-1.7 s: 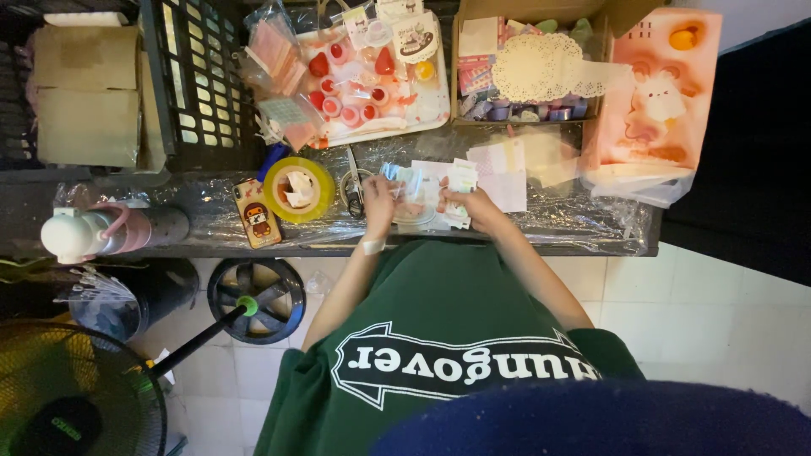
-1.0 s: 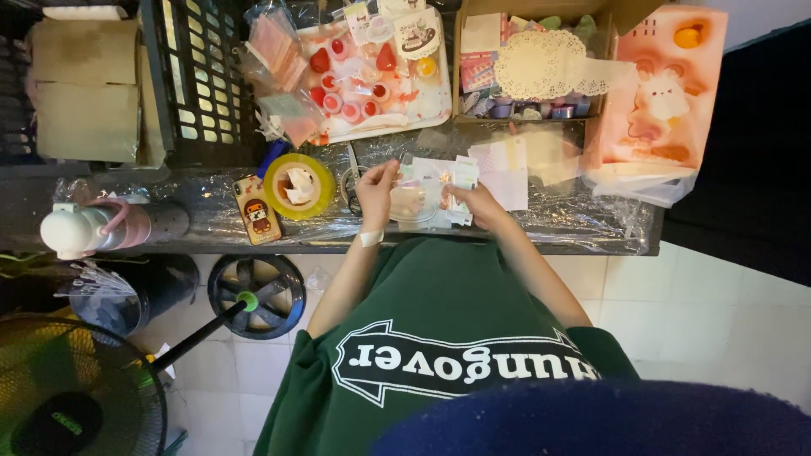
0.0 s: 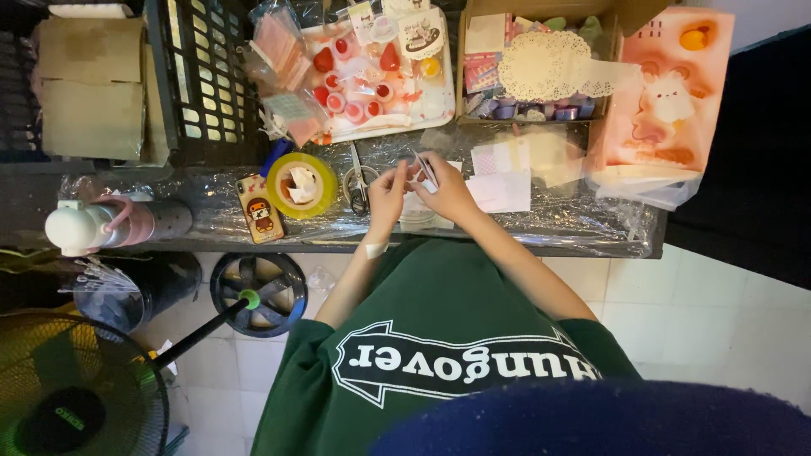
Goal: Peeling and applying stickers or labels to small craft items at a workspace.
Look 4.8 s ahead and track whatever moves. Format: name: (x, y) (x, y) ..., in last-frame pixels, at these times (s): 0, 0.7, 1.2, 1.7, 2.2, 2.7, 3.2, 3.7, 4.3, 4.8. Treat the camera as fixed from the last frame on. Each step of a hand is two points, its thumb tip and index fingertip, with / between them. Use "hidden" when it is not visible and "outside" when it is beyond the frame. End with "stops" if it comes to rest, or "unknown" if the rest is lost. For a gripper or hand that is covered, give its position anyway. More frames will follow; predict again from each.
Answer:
stack of small printed paper stickers: (427, 172) (433, 173) (439, 171) (442, 170) (448, 163) (470, 176) (463, 187) (466, 176) stops
left hand: (405, 166)/(413, 173) (416, 183)/(428, 178) (407, 176)/(429, 191) (410, 178)/(426, 185) (413, 173)/(426, 174) (412, 179)/(415, 172) (413, 186)/(416, 180) (425, 190)/(422, 176) (436, 201)/(429, 182) (446, 207)/(440, 185)
right hand: (412, 186)/(417, 163) (426, 181)/(424, 163) (427, 187)/(425, 177) (428, 186)/(427, 176) (432, 177)/(430, 166) (475, 150)/(466, 141) (461, 172)/(448, 164) (473, 159)/(468, 150) (476, 149)/(471, 138) (474, 149)/(467, 144)

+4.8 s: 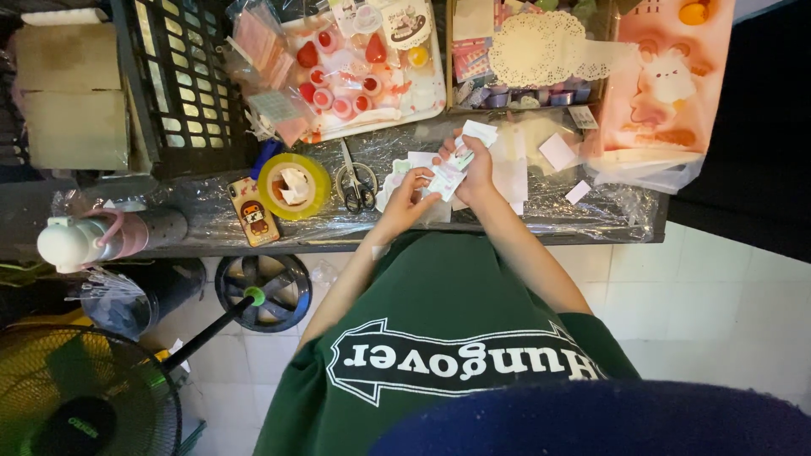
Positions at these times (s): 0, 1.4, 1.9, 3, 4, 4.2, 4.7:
stack of small printed paper stickers: (457, 163) (441, 169) (437, 168) (426, 174) (413, 173) (413, 174) (421, 175)
left hand: (439, 199)/(431, 177) (427, 187)/(425, 169) (444, 200)/(421, 158) (423, 202)/(410, 171) (412, 196)/(398, 169) (413, 199)/(399, 171) (417, 205)/(406, 175)
right hand: (464, 137)/(457, 133) (457, 141)/(441, 150) (442, 151)/(429, 146) (450, 161)/(449, 153) (442, 169)/(445, 164) (435, 175)/(440, 159) (438, 168)/(440, 166)

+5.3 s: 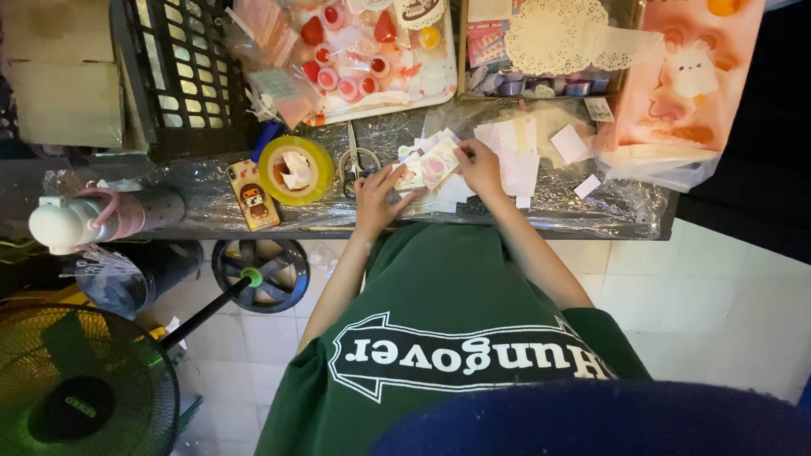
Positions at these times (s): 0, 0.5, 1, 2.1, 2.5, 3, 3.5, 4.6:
left hand: (413, 197)/(403, 168) (410, 194)/(398, 166) (406, 189)/(390, 162) (422, 194)/(395, 150) (425, 193)/(405, 152) (420, 195)/(409, 156) (405, 190)/(393, 158) (426, 189)/(398, 151)
right hand: (456, 150)/(458, 145) (464, 146)/(467, 141) (448, 158)/(451, 145) (441, 151)/(439, 146) (435, 156)/(440, 150) (441, 160)/(437, 150) (452, 159)/(464, 151) (418, 170)/(421, 161)

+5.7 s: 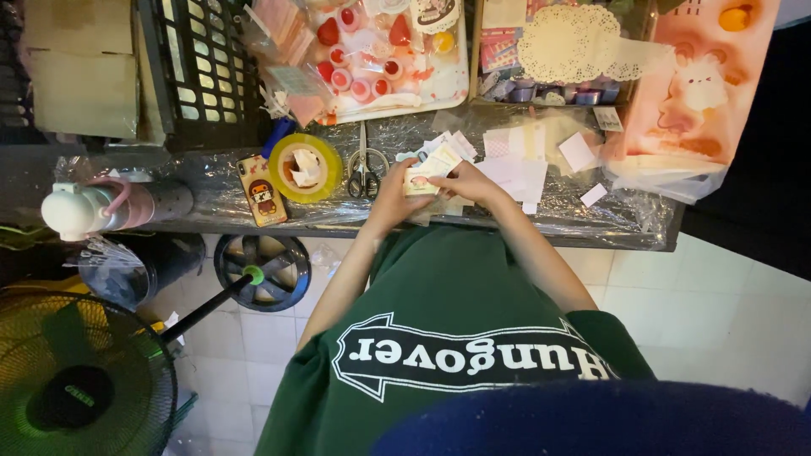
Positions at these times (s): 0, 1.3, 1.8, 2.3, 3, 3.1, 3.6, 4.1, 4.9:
stack of small printed paper stickers: (431, 168) (444, 158) (443, 159) (442, 159) (445, 157) (446, 156) (452, 164) (448, 156) (445, 158)
left hand: (432, 199)/(415, 158) (432, 196)/(428, 174) (421, 180)/(423, 178) (415, 177)/(415, 172) (426, 188)/(426, 182) (426, 189)/(426, 182) (432, 196)/(434, 189) (444, 205)/(433, 173) (431, 181)/(424, 176)
right hand: (431, 181)/(433, 178) (440, 172)/(436, 172) (440, 174)/(438, 178) (442, 172)/(441, 178) (436, 179)/(436, 173) (436, 179)/(435, 172) (441, 184)/(436, 182) (435, 177)/(431, 163) (448, 171)/(447, 165)

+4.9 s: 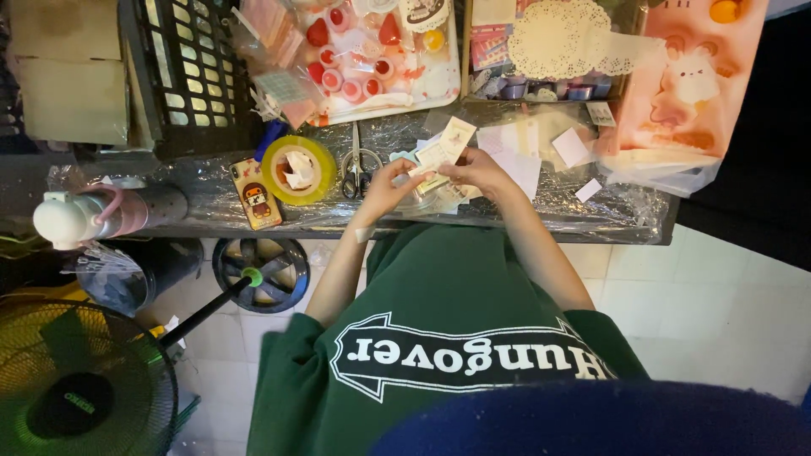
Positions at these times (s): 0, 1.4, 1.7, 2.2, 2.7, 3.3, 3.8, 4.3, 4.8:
stack of small printed paper stickers: (440, 155) (433, 157) (426, 157) (434, 163) (428, 164) (428, 164) (428, 175) stops
right hand: (444, 168)/(443, 162) (445, 159)/(452, 149) (450, 152)/(436, 161) (451, 138)/(452, 128) (454, 146)/(462, 147) (449, 153)/(458, 153) (453, 161)/(458, 159) (443, 175)/(440, 169) (448, 166)/(442, 166)

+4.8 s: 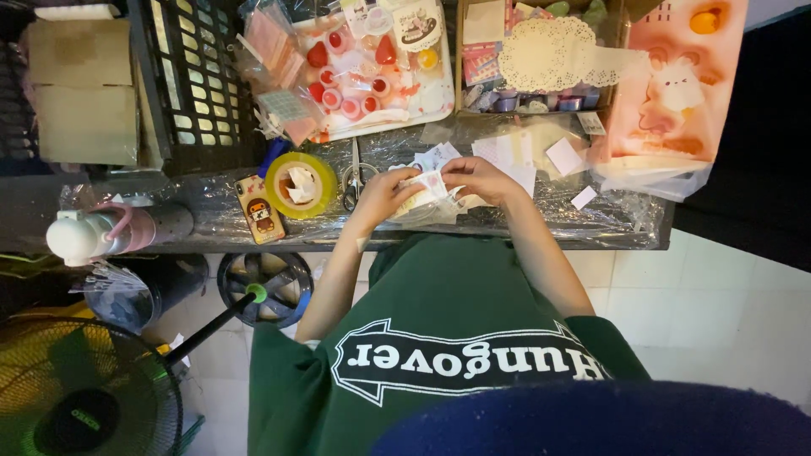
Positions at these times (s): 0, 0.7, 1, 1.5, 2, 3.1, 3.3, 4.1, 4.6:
stack of small printed paper stickers: (426, 189) (427, 188) (425, 183) (436, 174) (466, 172) (492, 166) (490, 169) (497, 167) (489, 166)
pale pink square paper: (565, 157) (565, 157) (565, 157) (565, 157) (565, 157) (534, 156) (525, 149) (512, 155) hidden
left hand: (423, 188)/(419, 174) (428, 187)/(428, 168) (426, 179)/(426, 160) (432, 171)/(434, 149) (465, 165)/(470, 143) (488, 159)/(495, 138) (489, 162)/(495, 142) (488, 167)/(493, 146) (483, 166)/(486, 142)
right hand: (446, 176)/(441, 177) (452, 166)/(442, 172) (457, 160)/(457, 160) (526, 164)/(527, 160) (586, 200)/(592, 196) (543, 157)/(538, 158) (533, 150)/(526, 154) (513, 167)/(518, 172) (507, 160)/(506, 159)

